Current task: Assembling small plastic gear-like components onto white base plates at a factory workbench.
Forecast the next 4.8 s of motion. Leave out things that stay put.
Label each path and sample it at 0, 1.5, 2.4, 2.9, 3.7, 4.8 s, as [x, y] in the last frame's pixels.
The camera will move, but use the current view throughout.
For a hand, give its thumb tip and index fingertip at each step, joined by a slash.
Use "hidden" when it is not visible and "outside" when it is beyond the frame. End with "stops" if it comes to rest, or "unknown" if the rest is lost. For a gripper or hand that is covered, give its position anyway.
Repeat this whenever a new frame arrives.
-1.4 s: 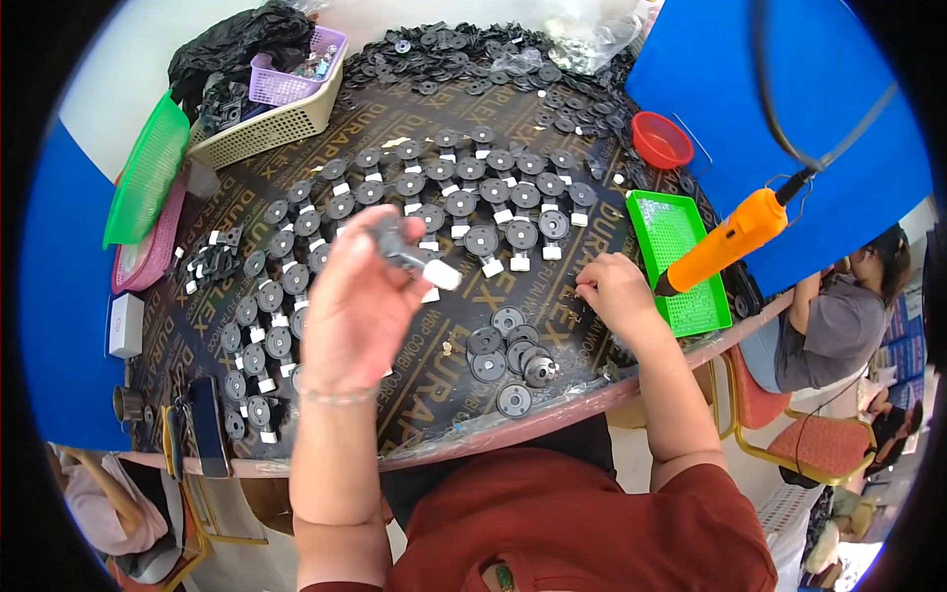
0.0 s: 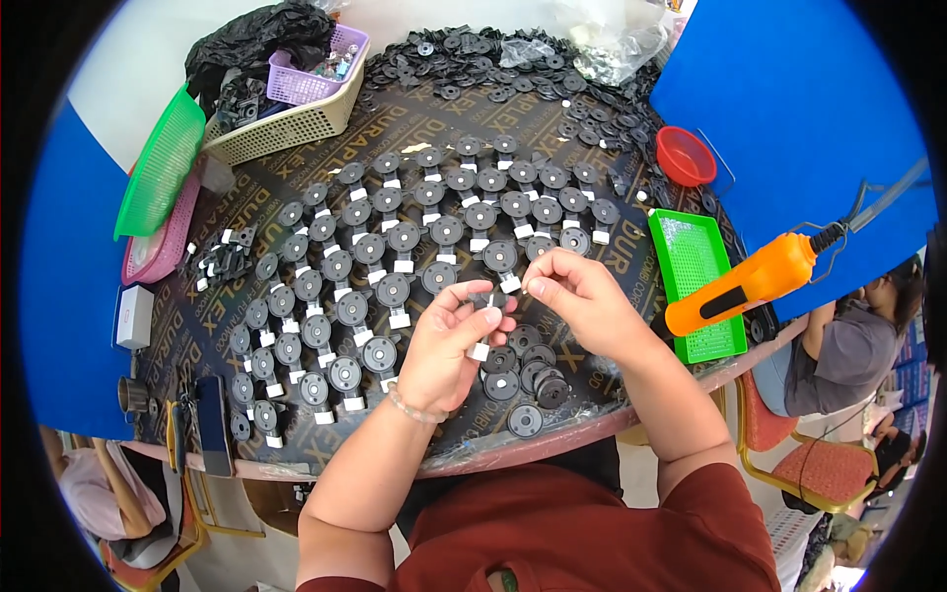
black base plate with white tab: [485, 318] [480, 317] [506, 324] [506, 332] [219, 311] hidden
black plastic gear disc: hidden [543, 318] [510, 308] [511, 316] [219, 303] hidden
left hand: [490, 309]/[488, 285] [486, 306]/[494, 288] [487, 306]/[505, 281] [475, 301]/[509, 283] [215, 300]/[209, 291] [220, 267]/[225, 251]
right hand: [529, 284]/[525, 288] [554, 314]/[554, 303] [508, 338]/[508, 282] [511, 350]/[501, 292] [591, 312]/[591, 265] [584, 323]/[581, 316]

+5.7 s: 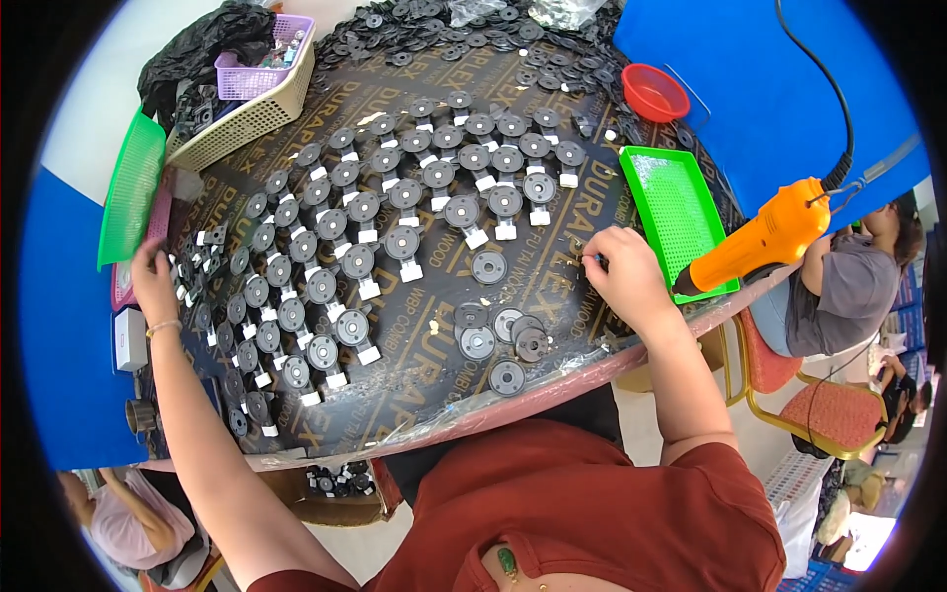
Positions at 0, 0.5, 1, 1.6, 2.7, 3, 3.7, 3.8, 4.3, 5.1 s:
black base plate with white tab: [163, 260] [435, 250] [469, 259] [476, 263] [477, 269] [486, 272] [577, 195] stops
black plastic gear disc: [488, 268] [488, 268] hidden hidden [487, 257] [491, 258] [578, 186] stops
small metal bearing: hidden hidden [576, 266] [479, 257] hidden hidden hidden hidden hidden hidden
left hand: [163, 252]/[160, 240] [429, 229]/[439, 209] [465, 259]/[471, 224] [457, 253]/[473, 230] [455, 255]/[474, 234] [469, 265]/[478, 236] [462, 264]/[473, 240] [466, 289]/[487, 266] [458, 316]/[489, 302] [478, 309]/[490, 292]
right hand: [590, 260]/[593, 256] [592, 266]/[590, 255] [580, 266]/[585, 258] [502, 222]/[500, 221] [487, 283]/[485, 231] [491, 284]/[486, 232] [577, 198]/[582, 166] [588, 203]/[590, 183] [606, 261]/[600, 253] [604, 269]/[607, 260]

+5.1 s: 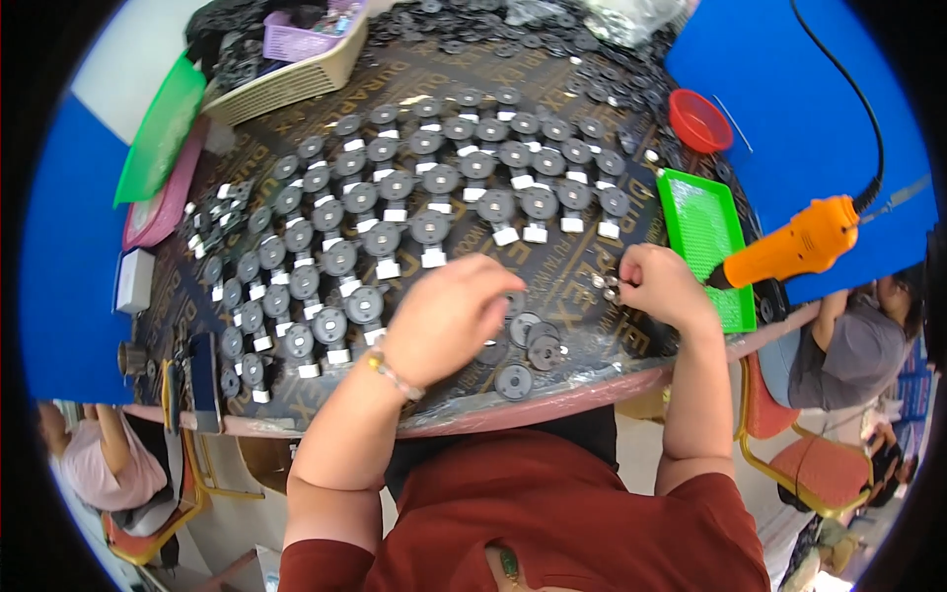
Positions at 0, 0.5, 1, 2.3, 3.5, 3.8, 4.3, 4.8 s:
black base plate with white tab: hidden [229, 202] [184, 195] [503, 274] [487, 257] [499, 273] [483, 266] [380, 295]
black plastic gear disc: hidden [508, 299] [508, 299] hidden [518, 249] [506, 259] [488, 249] [375, 281]
small metal bearing: hidden hidden [618, 248] [511, 259] [485, 249] hidden hidden hidden
left hand: [498, 306]/[513, 292] [236, 214]/[240, 192] [190, 200]/[193, 185] [503, 277]/[518, 230] [454, 233]/[486, 220] [474, 246]/[502, 231] [443, 247]/[473, 219] [319, 297]/[347, 253]
right hand: [627, 288]/[631, 279] [636, 277]/[643, 269] [624, 258]/[632, 246] [525, 270]/[526, 251] [517, 276]/[512, 221] [504, 287]/[499, 231] [487, 286]/[472, 226] [375, 299]/[342, 248]

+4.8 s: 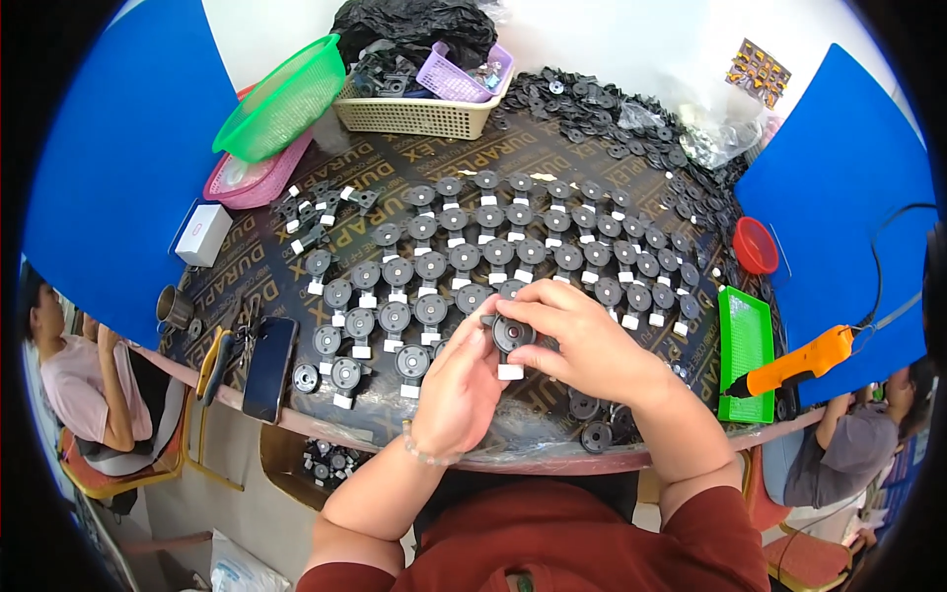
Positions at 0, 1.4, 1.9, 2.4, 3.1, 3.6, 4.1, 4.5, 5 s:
black base plate with white tab: [509, 343] [541, 167] stops
black base plate with white tab: hidden [457, 190] [581, 323] [594, 346] [589, 320] [591, 329] [581, 332] [571, 325] [571, 314]
black plastic gear disc: [512, 330] [542, 161] stops
black plastic gear disc: hidden [584, 404] [584, 404] [584, 404] [584, 404] [584, 404] [584, 404] [584, 404] [587, 382]
small metal bearing: hidden hidden hidden hidden [604, 312] [607, 322] [597, 316] [588, 311] [578, 306]
left hand: [473, 330]/[493, 299] [475, 200]/[474, 176] [600, 340]/[591, 301] [603, 344]/[615, 319] [587, 313]/[613, 321] [594, 333]/[598, 302] [591, 326]/[591, 305] [586, 315]/[584, 297] [566, 301]/[577, 283]
right hand: [522, 345]/[508, 295] [675, 288]/[677, 281] [664, 377]/[666, 374] [648, 359]/[655, 354] [617, 307]/[617, 310] [616, 320]/[623, 322] [636, 300]/[636, 296] [596, 388]/[574, 376] [596, 378]/[594, 371]

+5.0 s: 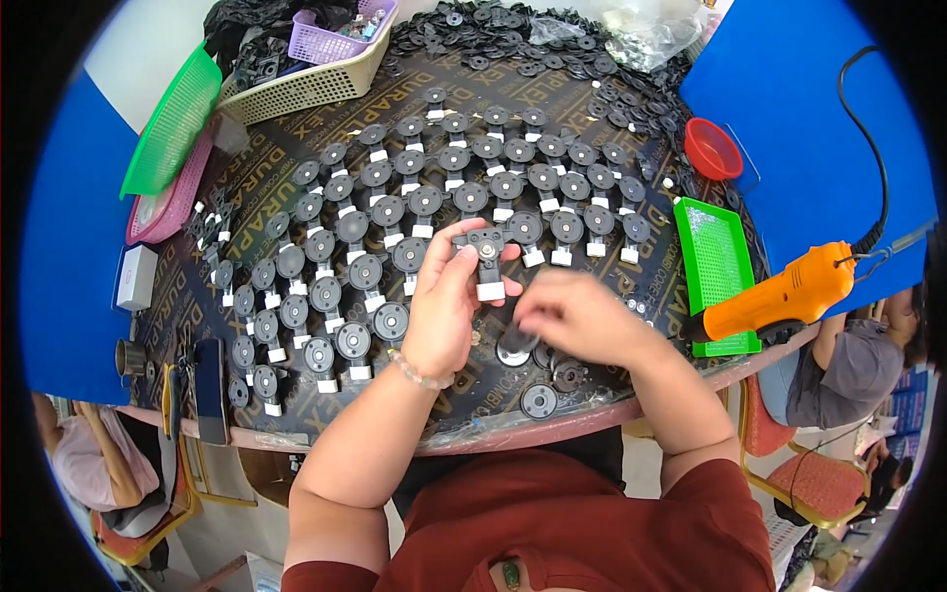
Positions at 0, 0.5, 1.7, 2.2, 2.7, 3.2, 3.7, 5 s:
black base plate with white tab: [487, 259] [490, 261] [271, 154] [282, 193] stops
black base plate with white tab: hidden hidden hidden hidden [229, 200] [466, 242] [528, 288] [519, 293]
black plastic gear disc: [518, 337] [545, 296] [273, 144] [280, 185] stops
left hand: [468, 248]/[482, 223] [472, 248]/[487, 224] [277, 135]/[274, 126] [245, 183]/[239, 178] [232, 216]/[221, 196] [499, 255]/[470, 201] [538, 300]/[533, 254] [520, 281]/[521, 260]
right hand: [530, 330]/[527, 321] [532, 311]/[554, 279] [567, 284]/[570, 229] [557, 287]/[549, 249] [582, 273]/[577, 246] [633, 309]/[634, 308] [622, 311]/[627, 308] [621, 123]/[623, 126]

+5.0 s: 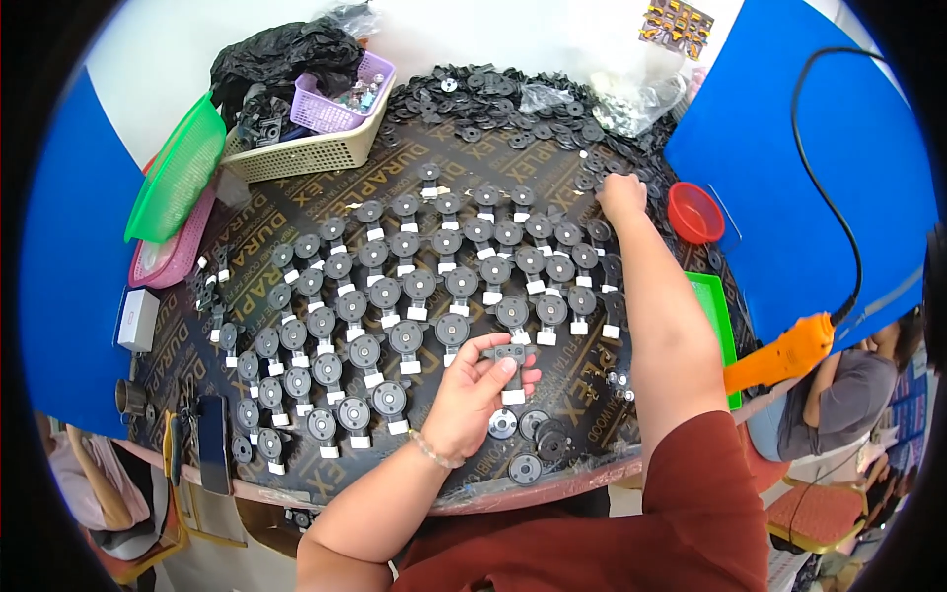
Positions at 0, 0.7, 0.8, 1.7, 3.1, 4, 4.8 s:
black base plate with white tab: [509, 369] [499, 340] [501, 340] [512, 367] [260, 286] stops
black base plate with white tab: hidden hidden hidden hidden [199, 294] [497, 356] [508, 364]
black plastic gear disc: hidden [525, 264] [526, 283] [519, 354] [258, 276] stops
left hand: [510, 360]/[512, 339] [480, 335]/[493, 312] [482, 335]/[495, 312] [503, 349]/[509, 328] [209, 307]/[195, 291] [484, 359]/[499, 327] [498, 369]/[506, 334]
right hand: [610, 191]/[612, 193] [533, 291]/[545, 273] [534, 308]/[545, 284] [528, 383]/[526, 336] [576, 354]/[568, 325] [619, 380]/[619, 375] [616, 375]/[619, 369]

